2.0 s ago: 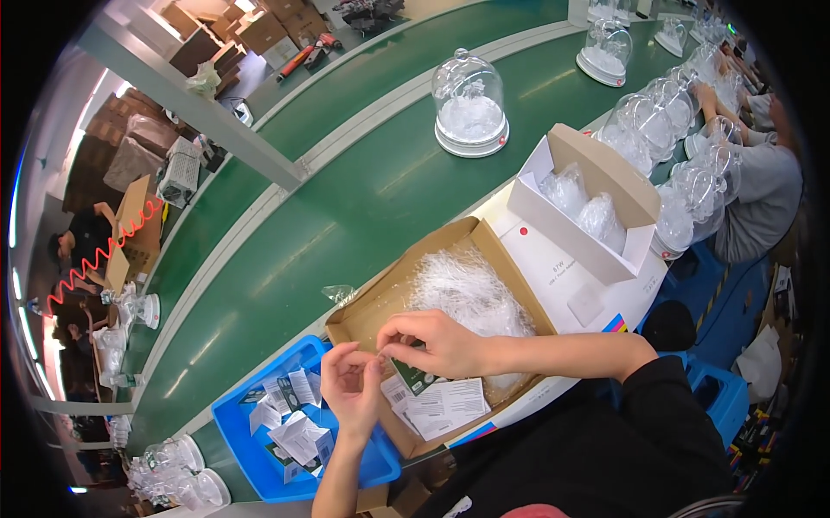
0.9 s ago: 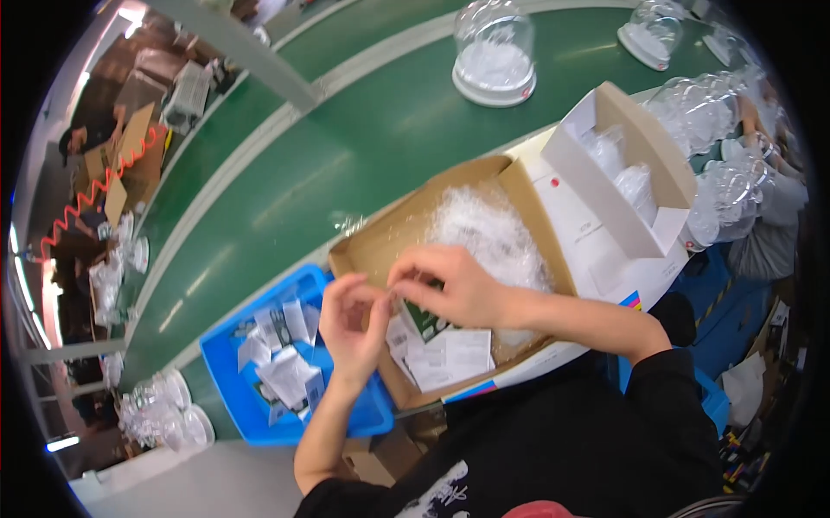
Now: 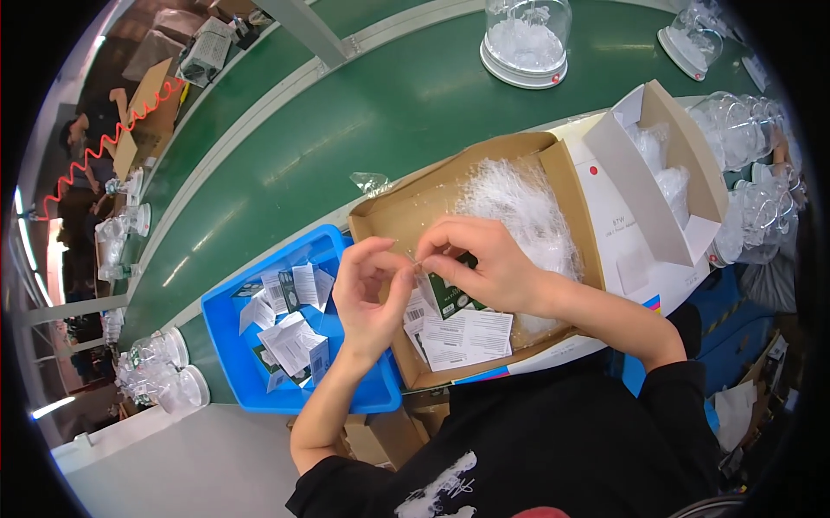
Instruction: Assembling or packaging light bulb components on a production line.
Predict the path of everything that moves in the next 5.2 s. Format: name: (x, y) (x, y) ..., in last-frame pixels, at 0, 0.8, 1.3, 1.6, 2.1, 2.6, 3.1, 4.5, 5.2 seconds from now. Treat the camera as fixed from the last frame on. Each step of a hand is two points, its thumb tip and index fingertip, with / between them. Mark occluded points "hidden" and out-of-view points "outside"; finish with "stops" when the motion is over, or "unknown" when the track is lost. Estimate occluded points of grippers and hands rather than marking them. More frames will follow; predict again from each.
clear glass dome with white base: (525, 38) (525, 38) (525, 38) (525, 38) (525, 38) (525, 38) (525, 38) (430, 72) (424, 78)
green and white folded hang tag: (450, 287) (446, 288) (447, 280) (443, 279) (436, 271) (440, 277) (434, 269) (428, 40) hidden
left hand: (410, 272)/(388, 239) (417, 275)/(397, 243) (413, 271)/(392, 238) (415, 270)/(396, 237) (426, 278)/(398, 229) (419, 273)/(407, 230) (414, 263)/(418, 238) (413, 13)/outside (413, 16)/(417, 6)
right hand: (432, 264)/(426, 259) (433, 267)/(429, 261) (435, 260)/(434, 252) (437, 261)/(436, 253) (453, 242)/(450, 238) (454, 232)/(453, 230) (450, 226)/(455, 223) (429, 8)/(438, 16) (425, 8)/(429, 15)

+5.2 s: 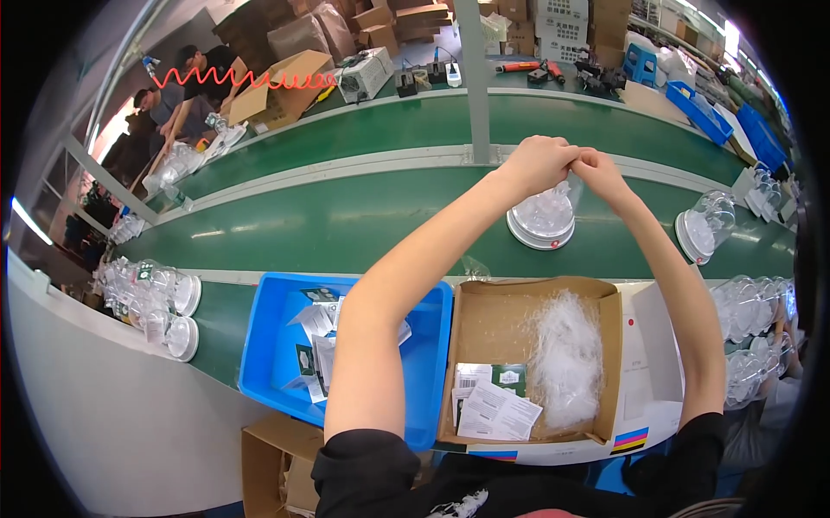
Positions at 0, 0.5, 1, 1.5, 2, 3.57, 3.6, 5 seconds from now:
clear glass dome with white base: (542, 211) (541, 203) (390, 136) (422, 115) (412, 117) (415, 166) stops
left hand: (564, 166)/(569, 160) (527, 161)/(532, 154) (386, 82)/(385, 79) (393, 88)/(395, 84) (404, 101)/(400, 80) (476, 397)/(494, 379) (475, 397)/(493, 379) (493, 413)/(508, 395)
right hand: (569, 161)/(568, 167) (575, 217)/(593, 196) (566, 233)/(589, 209) (555, 234)/(578, 211) unknown

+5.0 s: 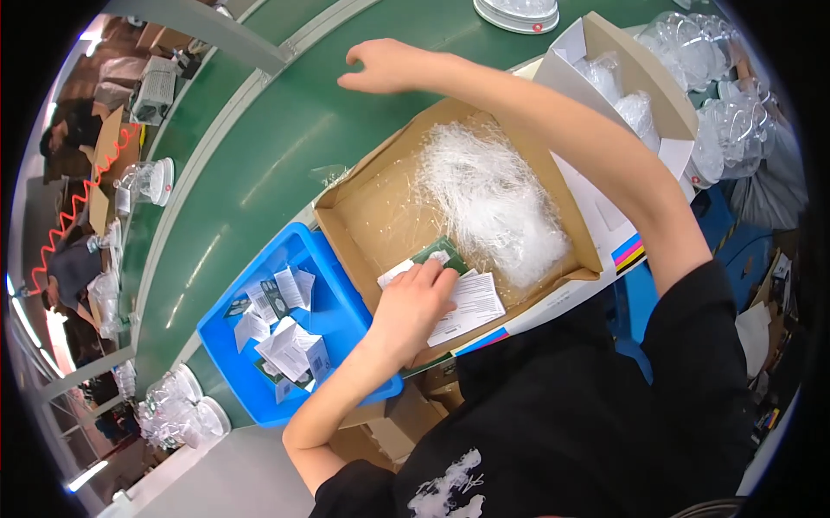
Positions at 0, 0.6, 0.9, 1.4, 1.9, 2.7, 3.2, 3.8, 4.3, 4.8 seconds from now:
green and white folded hang tag: (425, 265) (364, 223) (360, 227) (354, 227) (356, 239) (346, 238) (354, 245) (360, 242) stops
thin clear plastic tag fastener: hidden hidden hidden (345, 149) (360, 184) (367, 230) (361, 216) (356, 208) (365, 214) (366, 219)
left hand: (450, 304)/(452, 278) (347, 239)/(337, 211) (342, 240)/(340, 218) (323, 241)/(337, 220) (350, 237)/(333, 227) (337, 234)/(336, 211) (348, 237)/(350, 228) (360, 236)/(330, 205) (364, 239)/(328, 203) (369, 238)/(336, 200)
right hand: (350, 88)/(358, 67) (396, 185)/(398, 176) (394, 188)/(396, 186) (368, 158)/(373, 158) (367, 190)/(382, 191) (379, 234)/(398, 230) (372, 222)/(377, 216) (372, 207)/(372, 200) (382, 219)/(385, 211) (382, 224)/(387, 216)

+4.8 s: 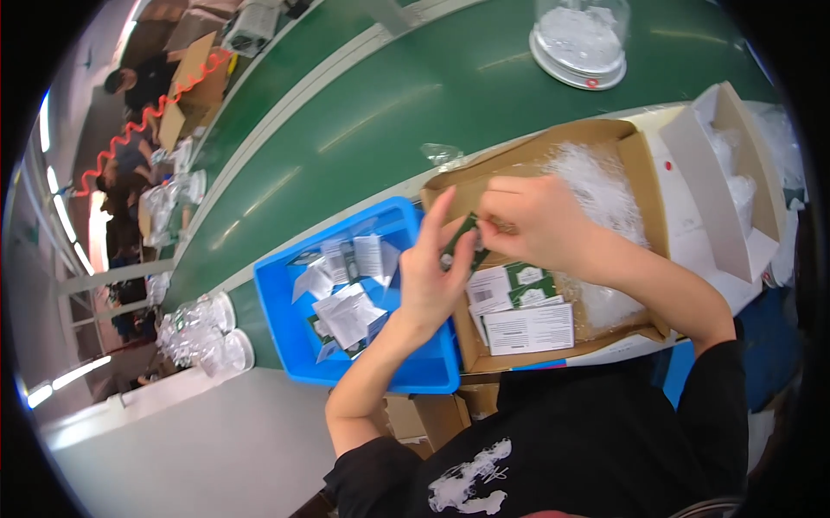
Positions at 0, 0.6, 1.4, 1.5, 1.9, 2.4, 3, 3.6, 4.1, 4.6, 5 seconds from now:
green and white folded hang tag: (466, 245) (479, 236) (506, 257) (506, 255) (491, 267) (504, 240) (480, 265) (467, 237) (463, 247) (464, 249) (461, 241)
thin clear plastic tag fastener: (477, 218) (487, 196) (478, 222) (480, 219) (478, 230) (479, 228) (467, 237) (445, 215) (454, 215) stops
left hand: (473, 236)/(450, 188) (464, 241)/(469, 193) (472, 230)/(475, 219) (474, 229)/(476, 219) (461, 232)/(466, 234) (481, 242)/(479, 236) (456, 236)/(458, 231) (409, 215)/(417, 209) (399, 214)/(409, 208) (433, 226)/(435, 219) (415, 216)/(418, 210)
right hand: (492, 228)/(501, 221) (497, 202)/(506, 200) (487, 224)/(498, 222) (488, 223)/(498, 221) (488, 219)/(488, 224) (499, 214)/(484, 211) (482, 227)/(470, 235) (488, 245)/(490, 224) (485, 243)/(483, 220) (484, 228)/(481, 214) (479, 228)/(483, 221)

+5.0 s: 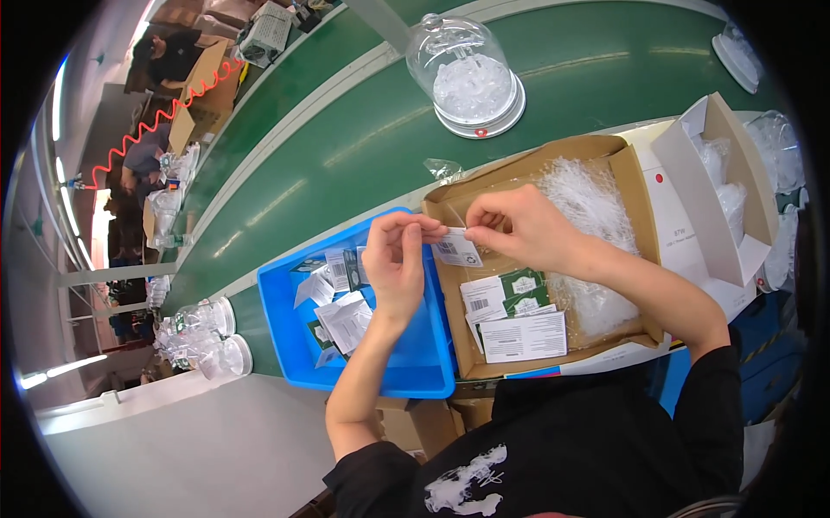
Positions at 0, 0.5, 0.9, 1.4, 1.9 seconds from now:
green and white folded hang tag: (456, 247) (437, 182) (467, 235) (475, 214) (491, 249)
thin clear plastic tag fastener: (456, 223) (462, 218) (450, 224) (464, 232) (460, 244)
left hand: (415, 223)/(418, 217) (442, 236)/(447, 222) (447, 243)/(453, 232) (457, 249)/(459, 234) (460, 250)/(455, 241)
right hand: (473, 235)/(478, 229) (477, 219)/(474, 208) (487, 217)/(482, 207) (479, 228)/(472, 220) (476, 243)/(465, 240)

